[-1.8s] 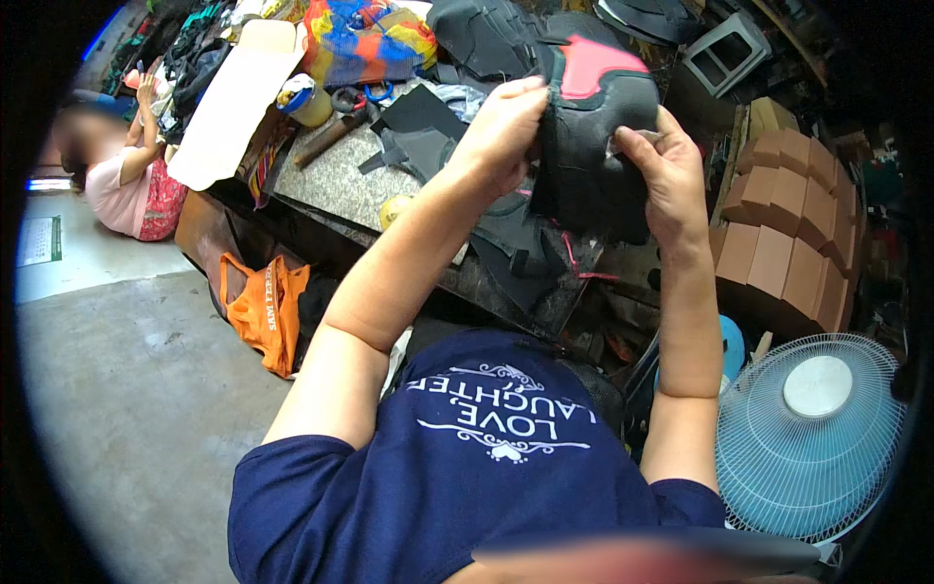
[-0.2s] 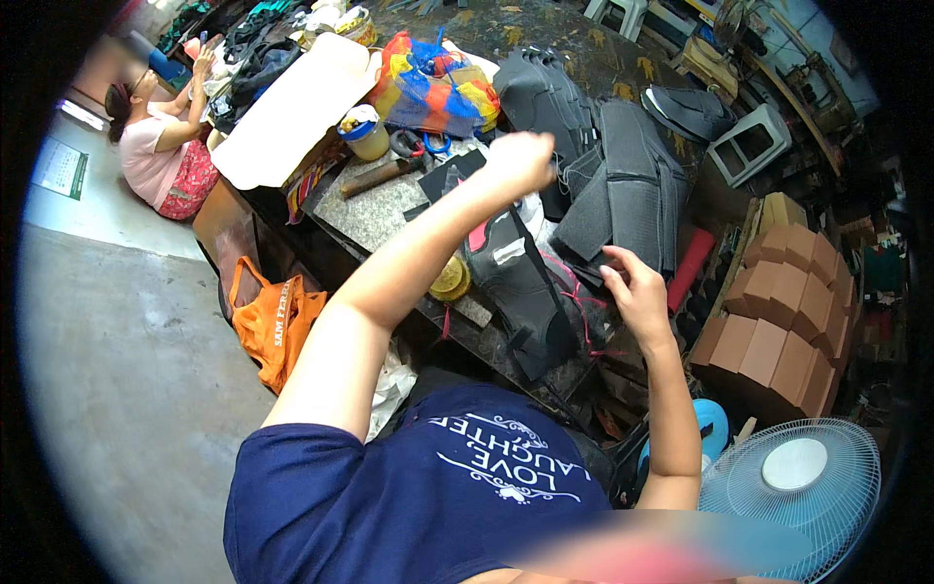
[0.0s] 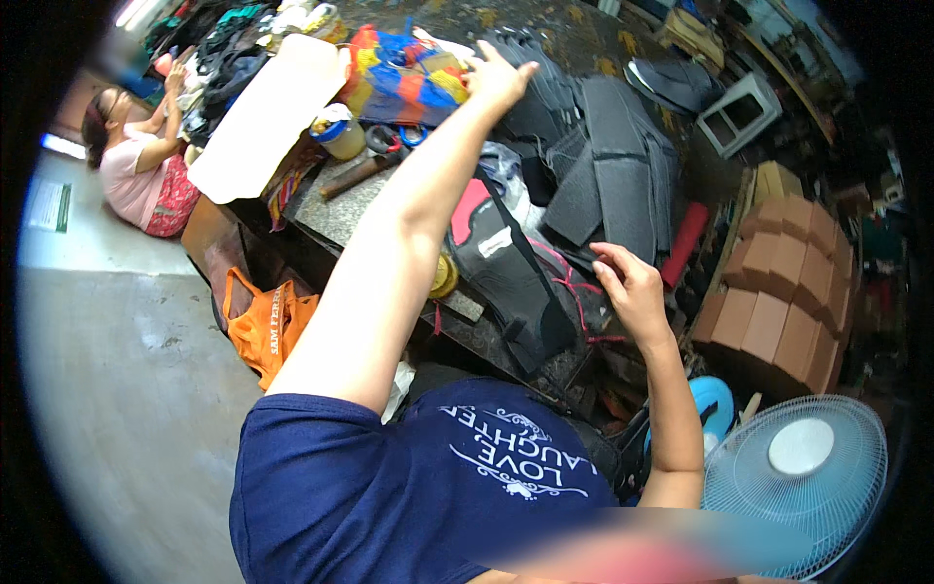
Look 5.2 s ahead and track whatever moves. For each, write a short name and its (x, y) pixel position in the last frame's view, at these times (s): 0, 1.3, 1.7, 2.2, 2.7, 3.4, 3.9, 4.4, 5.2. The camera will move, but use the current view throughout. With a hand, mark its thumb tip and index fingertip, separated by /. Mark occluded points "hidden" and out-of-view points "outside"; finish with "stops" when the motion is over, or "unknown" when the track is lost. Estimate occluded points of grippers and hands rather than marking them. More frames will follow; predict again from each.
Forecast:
black shoe upper with two pink panels: hidden (698, 276) (654, 205) (609, 231) (475, 225) (483, 218) stops
black shoe upper with two pink panels: hidden hidden hidden hidden hidden hidden (468, 42) (627, 219) (723, 280)
dark gray mesh lining piece: hidden (608, 191) (602, 142) (566, 185) hidden hidden hidden hidden hidden
left hand: (533, 70)/(478, 43) (623, 161)/(603, 139) (620, 184)/(621, 191) (597, 204)/(613, 205) (421, 162)/(386, 138) (533, 77)/(487, 49) (467, 37)/(463, 22) (607, 201)/(613, 210) (645, 171)/(663, 165)
right hand: (599, 265)/(598, 249) (708, 259)/(708, 251) (648, 189)/(652, 185) (654, 198)/(611, 192) (522, 264)/(520, 239) (542, 282)/(551, 247) (587, 242)/(582, 221) (645, 210)/(634, 212) (755, 299)/(749, 281)

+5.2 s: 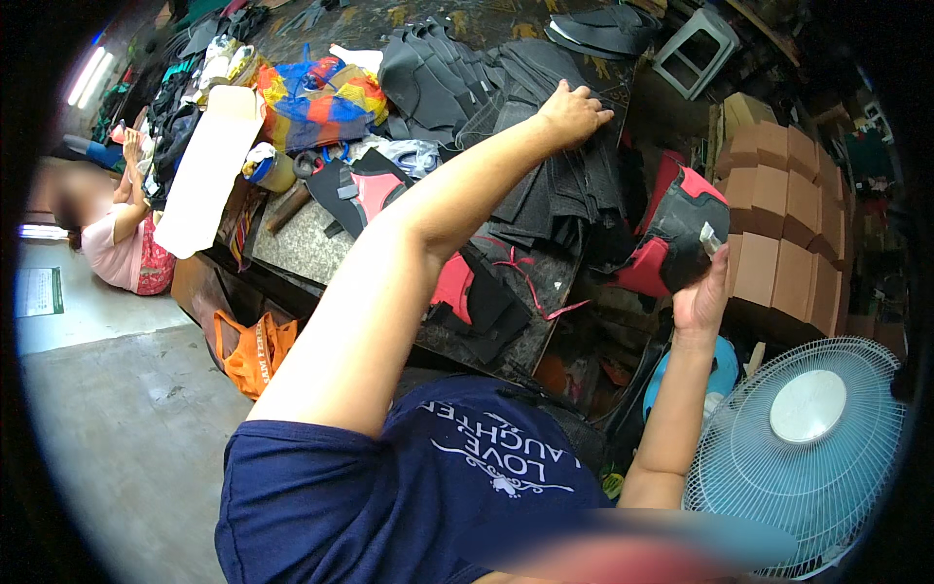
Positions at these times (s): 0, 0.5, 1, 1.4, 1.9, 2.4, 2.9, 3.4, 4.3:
black shoe upper with two pink panels: (686, 228) (679, 222) (686, 231) (694, 239) (691, 230) (592, 200) (508, 164) (444, 237) (426, 244)
dark gray mesh lining piece: hidden hidden hidden (595, 158) (606, 180) (524, 245) (448, 281) hidden hidden
left hand: (582, 128)/(602, 117) (582, 130)/(595, 124) (591, 140)/(596, 134) (592, 140)/(596, 129) (596, 150)/(594, 143) (523, 143)/(573, 148) (419, 184)/(409, 126) (419, 231)/(413, 196) (364, 50)/(362, 32)
right hand: (726, 243)/(717, 223) (707, 243)/(708, 215) (715, 254)/(711, 229) (721, 265)/(717, 235) (724, 265)/(724, 225) (626, 212)/(628, 172) (529, 222)/(529, 186) (456, 253)/(473, 247) (507, 265)/(505, 241)

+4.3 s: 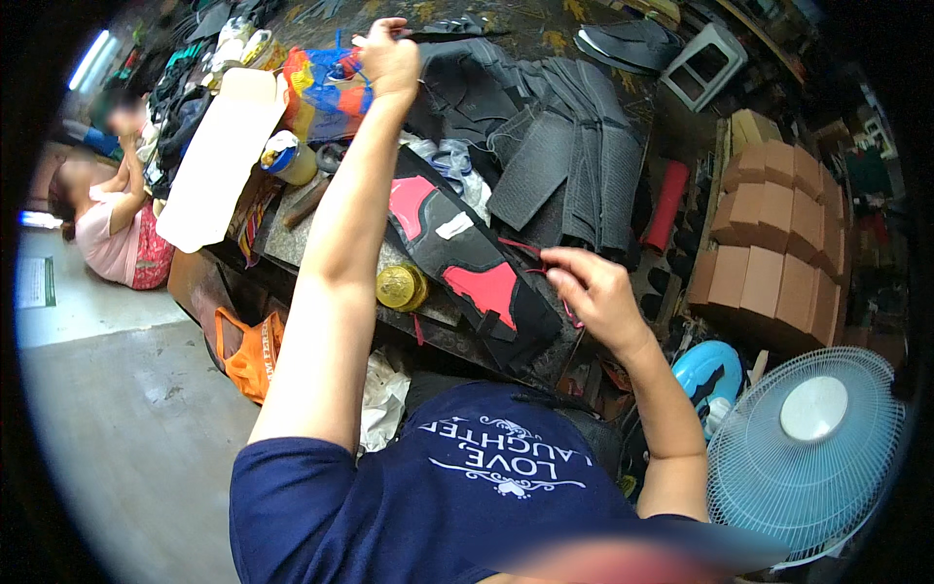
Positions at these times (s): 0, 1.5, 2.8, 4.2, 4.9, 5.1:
all-black shoe upper: (438, 32) (726, 289) (440, 235) stops
small yellow jar: (400, 288) (400, 288) (400, 288) (330, 195) (323, 202) (323, 202)
left hand: (403, 42)/(401, 23) (609, 147)/(617, 142) (390, 195)/(333, 153) (354, 211)/(313, 172) (462, 82)/(469, 38) (447, 78)/(449, 55)
right hand: (554, 274)/(552, 250) (747, 285)/(729, 271) (490, 268)/(488, 247) (475, 323)/(444, 291) (503, 303)/(488, 267) (528, 299)/(518, 266)

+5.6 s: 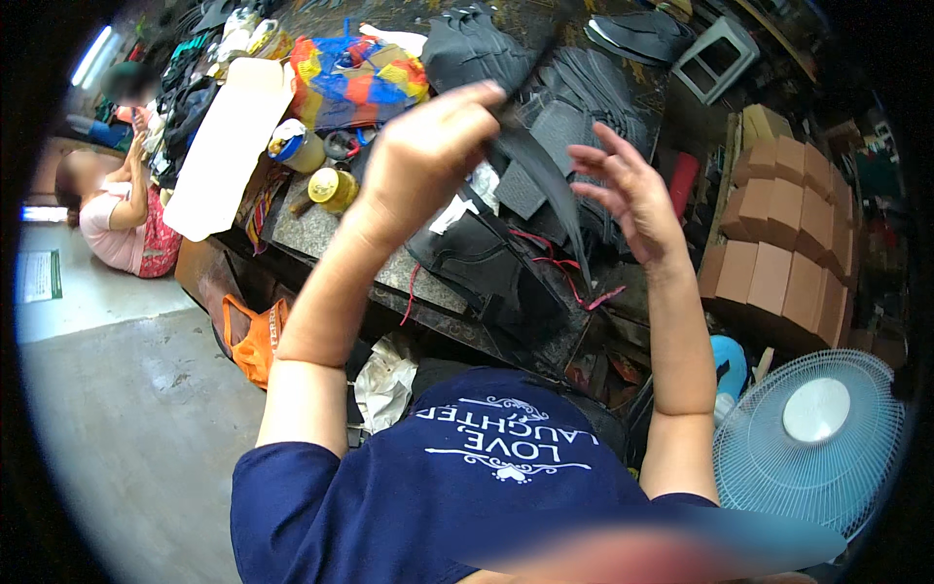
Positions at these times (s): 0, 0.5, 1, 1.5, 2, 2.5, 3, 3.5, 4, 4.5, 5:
all-black shoe upper: (514, 128) (647, 219) (695, 252) (719, 261) (756, 284) (571, 222) (440, 217) (435, 226) stops
black shoe upper with two pink panels: hidden hidden hidden hidden hidden hidden hidden hidden (450, 29) (647, 196) (685, 254)
dark gray mesh lining piece: hidden hidden hidden (619, 168) (631, 135) hidden hidden hidden hidden hidden hidden
left hand: (471, 141)/(479, 126) (631, 222)/(616, 232) (688, 224)/(688, 229) (608, 145)/(613, 145) (601, 136)/(588, 123) (589, 219)/(570, 157) (423, 217)/(359, 178) (483, 187)/(456, 150) (464, 40)/(413, 17) (640, 186)/(636, 175) (685, 237)/(687, 240)
right hand: (614, 153)/(591, 137) (655, 213)/(653, 206) (724, 251)/(714, 230) (740, 264)/(729, 244) (772, 274)/(749, 244) (624, 221)/(616, 178) (490, 256)/(491, 243) (533, 284)/(533, 232) (566, 289)/(562, 257) (676, 178)/(673, 163) (707, 242)/(694, 231)

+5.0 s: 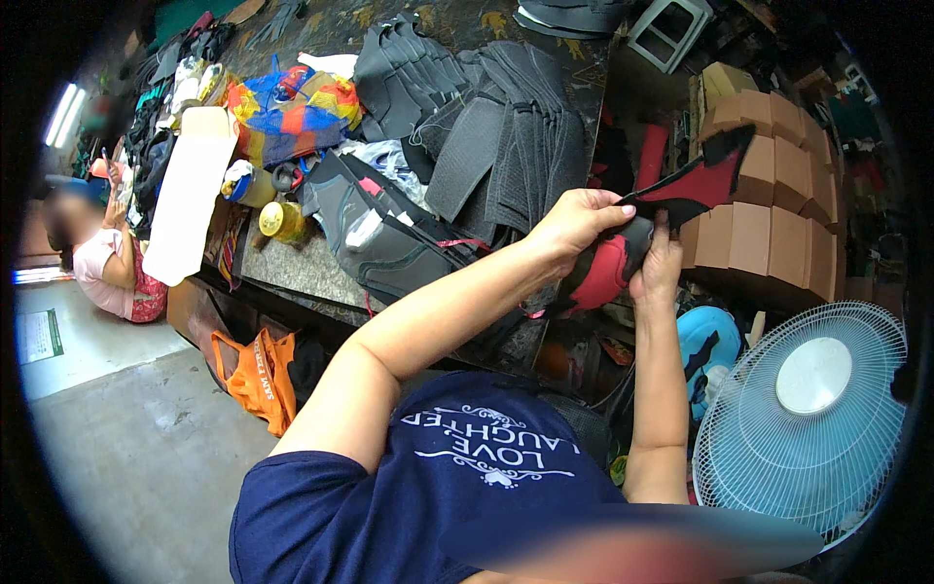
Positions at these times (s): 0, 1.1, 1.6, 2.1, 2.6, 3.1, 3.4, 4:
black shoe upper with two pink panels: (639, 226) (667, 237) (661, 244) (541, 224) (289, 253) (370, 243) (373, 236) (362, 241)
dark gray mesh lining piece: hidden (565, 163) (559, 158) (490, 118) hidden hidden hidden hidden
left hand: (632, 209)/(636, 212) (550, 152)/(556, 144) (543, 138)/(547, 132) (515, 149)/(541, 154) (286, 253)/(250, 222) (418, 220)/(403, 197) (403, 218)/(405, 196) (398, 102)/(360, 79)
right hand: (663, 210)/(650, 201) (705, 223)/(675, 208) (702, 217)/(666, 198) (615, 150)/(616, 127) (428, 254)/(416, 223) (445, 265)/(436, 227) (423, 317)/(395, 282) (427, 322)/(398, 281)

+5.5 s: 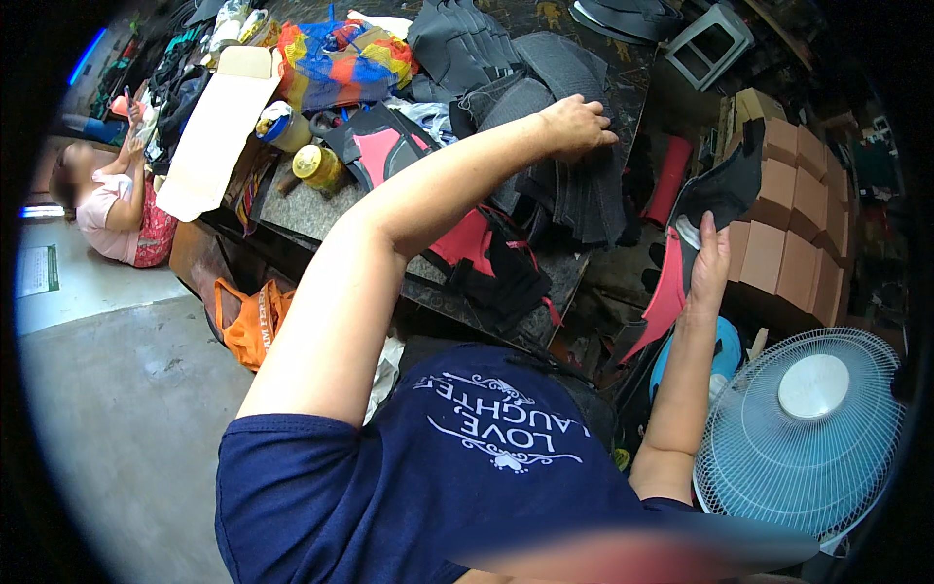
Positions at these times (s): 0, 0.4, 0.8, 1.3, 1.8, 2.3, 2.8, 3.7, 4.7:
black shoe upper with one pink panel: (689, 228) (714, 249) (629, 168) (523, 170) (391, 185) (424, 195) (414, 189) stops
black and pink shoe upper: hidden hidden hidden hidden hidden hidden hidden (445, 7) (673, 216)
dark gray mesh lining piece: (595, 168) (649, 129) (580, 165) hidden hidden hidden hidden hidden hidden
left hand: (589, 143)/(608, 139) (625, 94)/(615, 81) (593, 97)/(600, 117) (525, 127)/(550, 129) (342, 153)/(303, 133) (454, 186)/(448, 166) (461, 114)/(436, 87) (439, 19)/(419, 16) (672, 182)/(674, 206)
right hand: (708, 213)/(709, 191) (736, 225)/(719, 213) (660, 124)/(673, 120) (598, 113)/(595, 97) (462, 235)/(458, 197) (480, 266)/(471, 217) (503, 275)/(491, 233) (523, 274)/(510, 245) (708, 213)/(687, 204)

